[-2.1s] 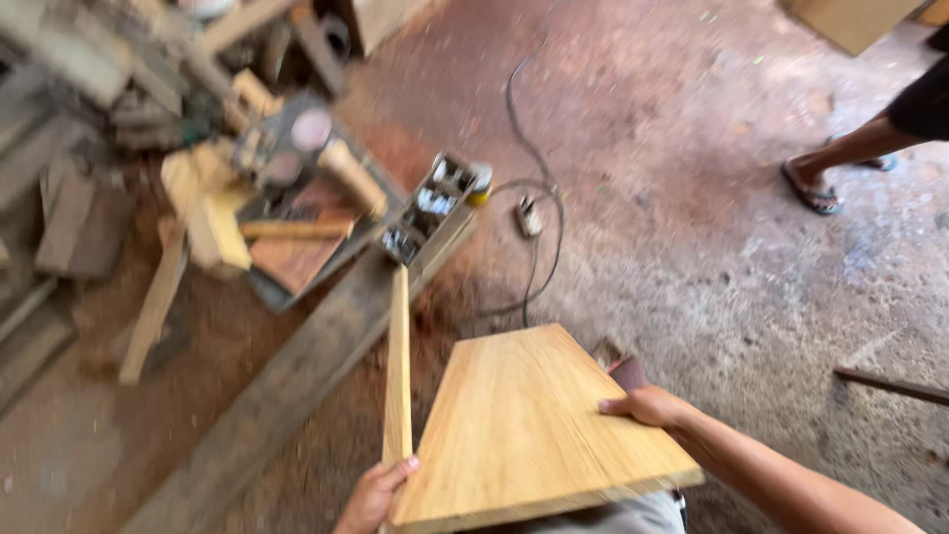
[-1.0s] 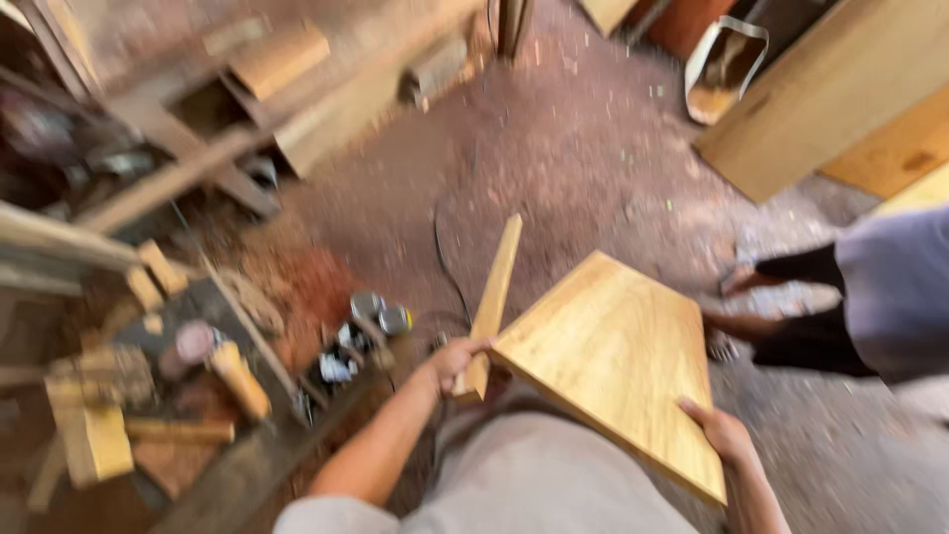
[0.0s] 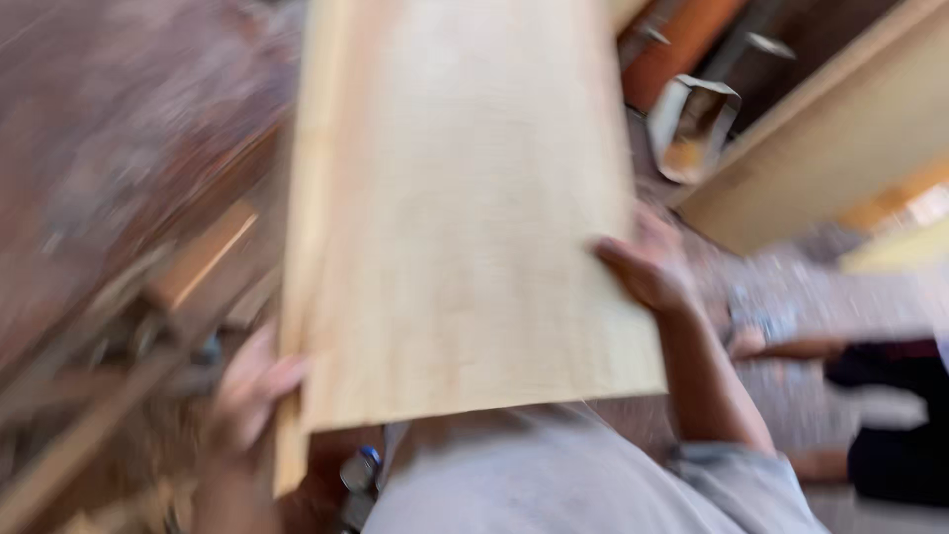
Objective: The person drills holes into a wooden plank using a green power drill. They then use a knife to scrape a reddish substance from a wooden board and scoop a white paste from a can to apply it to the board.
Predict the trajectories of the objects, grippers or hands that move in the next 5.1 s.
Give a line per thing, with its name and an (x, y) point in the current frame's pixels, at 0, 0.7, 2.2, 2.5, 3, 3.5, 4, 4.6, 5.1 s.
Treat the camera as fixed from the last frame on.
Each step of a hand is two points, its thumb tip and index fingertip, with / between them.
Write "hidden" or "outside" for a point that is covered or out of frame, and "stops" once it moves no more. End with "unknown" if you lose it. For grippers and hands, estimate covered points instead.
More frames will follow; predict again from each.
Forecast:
wide wooden board: (474, 178) (99, 174) (93, 226) (59, 233) outside stops
narrow wooden strip: (304, 223) outside outside outside (51, 254) (125, 247) (89, 233) (127, 201) (134, 216)
green power drill: hidden outside outside outside outside (297, 35) (293, 80) (451, 105) (387, 136)
left hand: (292, 369)/(306, 306) (42, 225)/(45, 190) (13, 383)/outside outside (12, 449)/outside (112, 450)/(73, 450) (96, 275)/(43, 265) (136, 225)/(116, 190) (208, 221)/(205, 211)
right hand: (590, 244)/(592, 203) (216, 235)/(252, 177) (226, 334)/(252, 328) (195, 351)/(216, 348) (296, 59)/(300, 46) (353, 52)/outside (329, 119)/(343, 108) (473, 165)/(487, 144) (422, 206)/(433, 196)

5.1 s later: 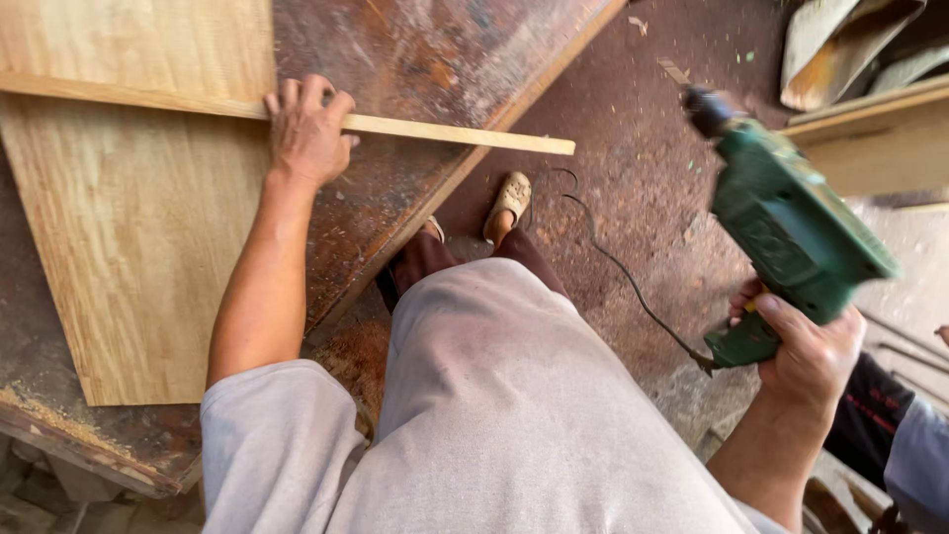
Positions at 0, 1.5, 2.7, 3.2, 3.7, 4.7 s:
narrow wooden strip: (267, 111) (214, 134) (88, 254) (106, 217) (99, 214) (286, 166)
green power drill: (786, 223) (713, 189) (611, 168) (557, 199) (556, 239) (782, 242)
left hand: (356, 128)/(353, 113) (285, 114)/(303, 87) (81, 253)/(67, 239) (110, 202)/(98, 215) (102, 231)/(81, 233) (377, 189)/(370, 131)
right hand: (766, 299)/(769, 277) (725, 266)/(732, 244) (689, 216)/(684, 169) (620, 228)/(617, 188) (643, 267)/(646, 239) (756, 316)/(768, 292)

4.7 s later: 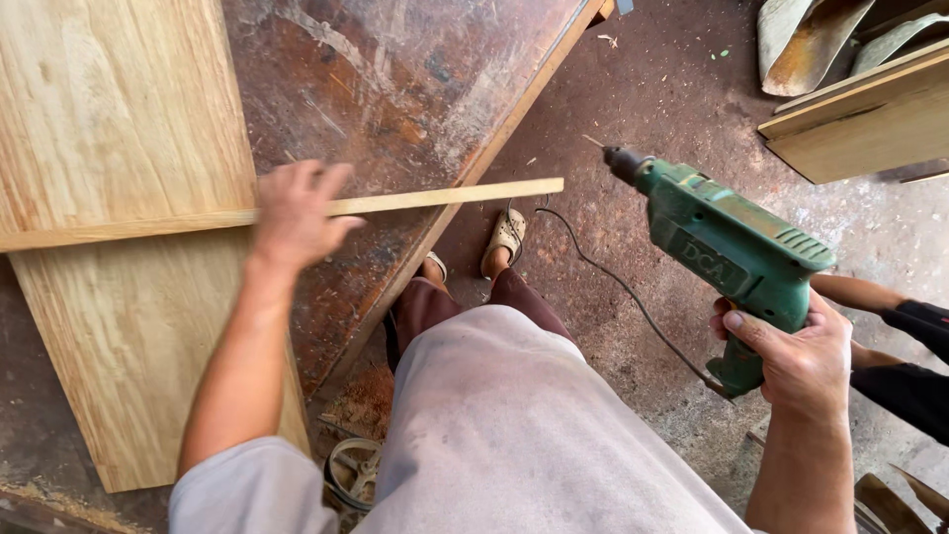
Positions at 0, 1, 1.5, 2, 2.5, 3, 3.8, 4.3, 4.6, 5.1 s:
narrow wooden strip: (267, 217) (287, 197) (288, 197) (287, 196) (293, 193) (301, 194) (318, 194) (324, 197) stops
green power drill: (722, 240) (667, 245) (657, 243) (656, 240) (646, 235) (638, 210) (627, 188) (620, 192) (619, 187) (623, 183)
left hand: (357, 227)/(344, 174) (416, 179)/(401, 184) (402, 175)/(399, 183) (415, 177)/(399, 182) (401, 174)/(399, 181) (416, 172)/(405, 180) stops
right hand: (730, 313)/(740, 288) (691, 320)/(700, 292) (681, 316)/(690, 285) (680, 314)/(688, 283) (669, 311)/(682, 266) (673, 277)/(699, 205) (675, 247)/(684, 175) (669, 251)/(682, 179) (669, 247)/(675, 170) (672, 240)/(682, 166)

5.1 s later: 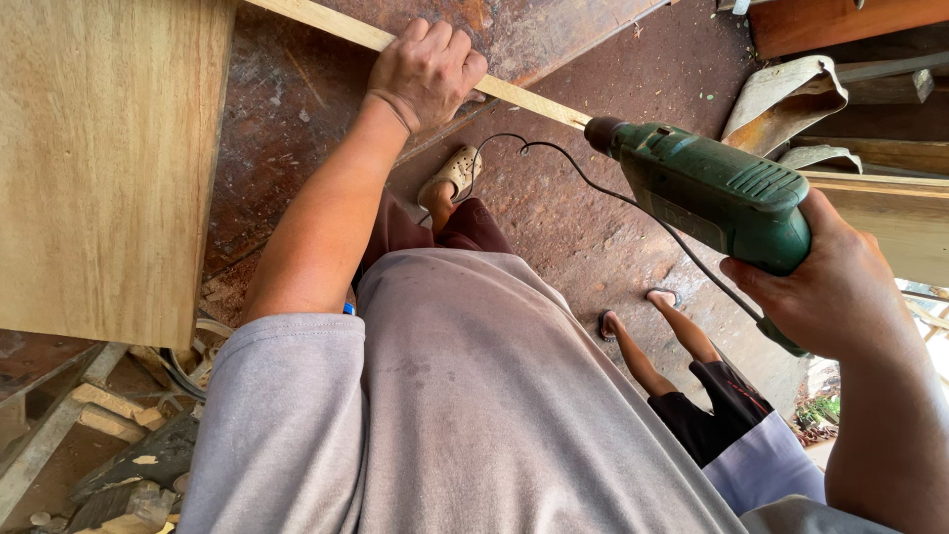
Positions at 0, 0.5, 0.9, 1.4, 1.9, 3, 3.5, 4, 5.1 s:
narrow wooden strip: (341, 25) (347, 28) (351, 32) (355, 29) (351, 25) (313, 15) (262, 9) outside (387, 20)
green power drill: (704, 190) (700, 183) (700, 182) (694, 180) (689, 178) (678, 181) (832, 222) (714, 326) (663, 279)
left hand: (464, 61)/(452, 67) (464, 64)/(455, 69) (467, 66)/(457, 68) (468, 62)/(458, 68) (471, 66)/(461, 68) (466, 59)/(455, 66) (461, 66)/(441, 69) (331, 11)/outside (455, 56)/(436, 55)
right hand: (727, 266)/(769, 201) (722, 260)/(763, 197) (720, 258)/(762, 194) (716, 254)/(756, 191) (709, 250)/(751, 187) (698, 255)/(735, 189) (805, 354)/(832, 309) (696, 384)/(719, 356) (645, 346)/(670, 314)

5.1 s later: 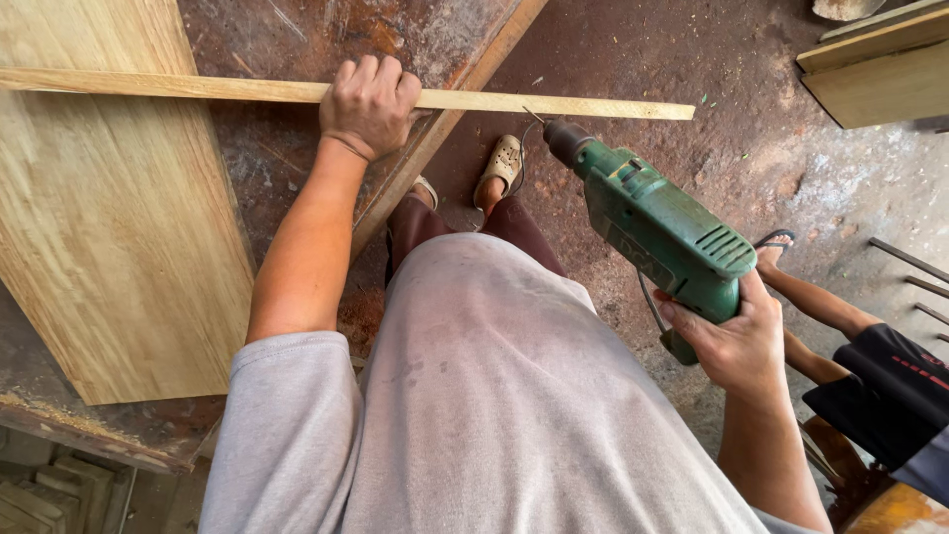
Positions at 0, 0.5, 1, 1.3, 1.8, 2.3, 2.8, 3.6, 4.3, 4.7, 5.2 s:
narrow wooden strip: (344, 93) (346, 96) (348, 95) (346, 94) (343, 92) (346, 94) (360, 93) (364, 97) stops
green power drill: (663, 225) (655, 223) (657, 222) (656, 222) (655, 219) (651, 192) (639, 163) (635, 147) (634, 141) stops
right hand: (660, 303)/(685, 261) (657, 297)/(680, 254) (658, 296)/(681, 256) (656, 295)/(682, 256) (657, 295)/(687, 257) (682, 266)/(713, 187) (677, 239)/(692, 144) (676, 222)/(697, 135) (669, 218)/(696, 129) stops

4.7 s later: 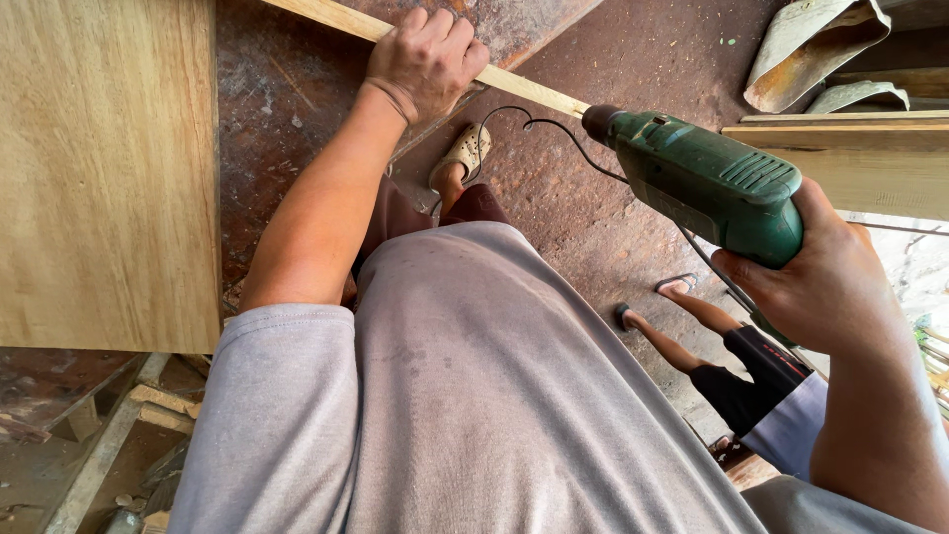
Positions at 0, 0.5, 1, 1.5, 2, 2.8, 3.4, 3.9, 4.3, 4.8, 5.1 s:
narrow wooden strip: (411, 44) (411, 46) (412, 40) (413, 41) (411, 40) (398, 27) (390, 4) outside (425, 7) (425, 18) (477, 48)
green power drill: (701, 178) (701, 176) (704, 172) (696, 167) (699, 163) (685, 159) (819, 258) (681, 331) (658, 311) (666, 294) (679, 291)
left hand: (463, 59)/(458, 59) (468, 59)/(462, 61) (473, 58)/(463, 58) (471, 55)/(465, 57) (470, 55)/(466, 55) (470, 44)/(464, 46) (472, 31)/(456, 22) (450, 32)/outside (416, 37)/outside outside (326, 20)/outside
right hand: (718, 256)/(760, 188) (716, 255)/(757, 188) (715, 252)/(761, 187) (710, 245)/(753, 176) (710, 241)/(753, 179) (699, 238)/(740, 173) (804, 358)/(803, 339) (660, 371)/(685, 350) (643, 352)/(663, 329) (648, 343)/(672, 314) (663, 347)/(690, 311)

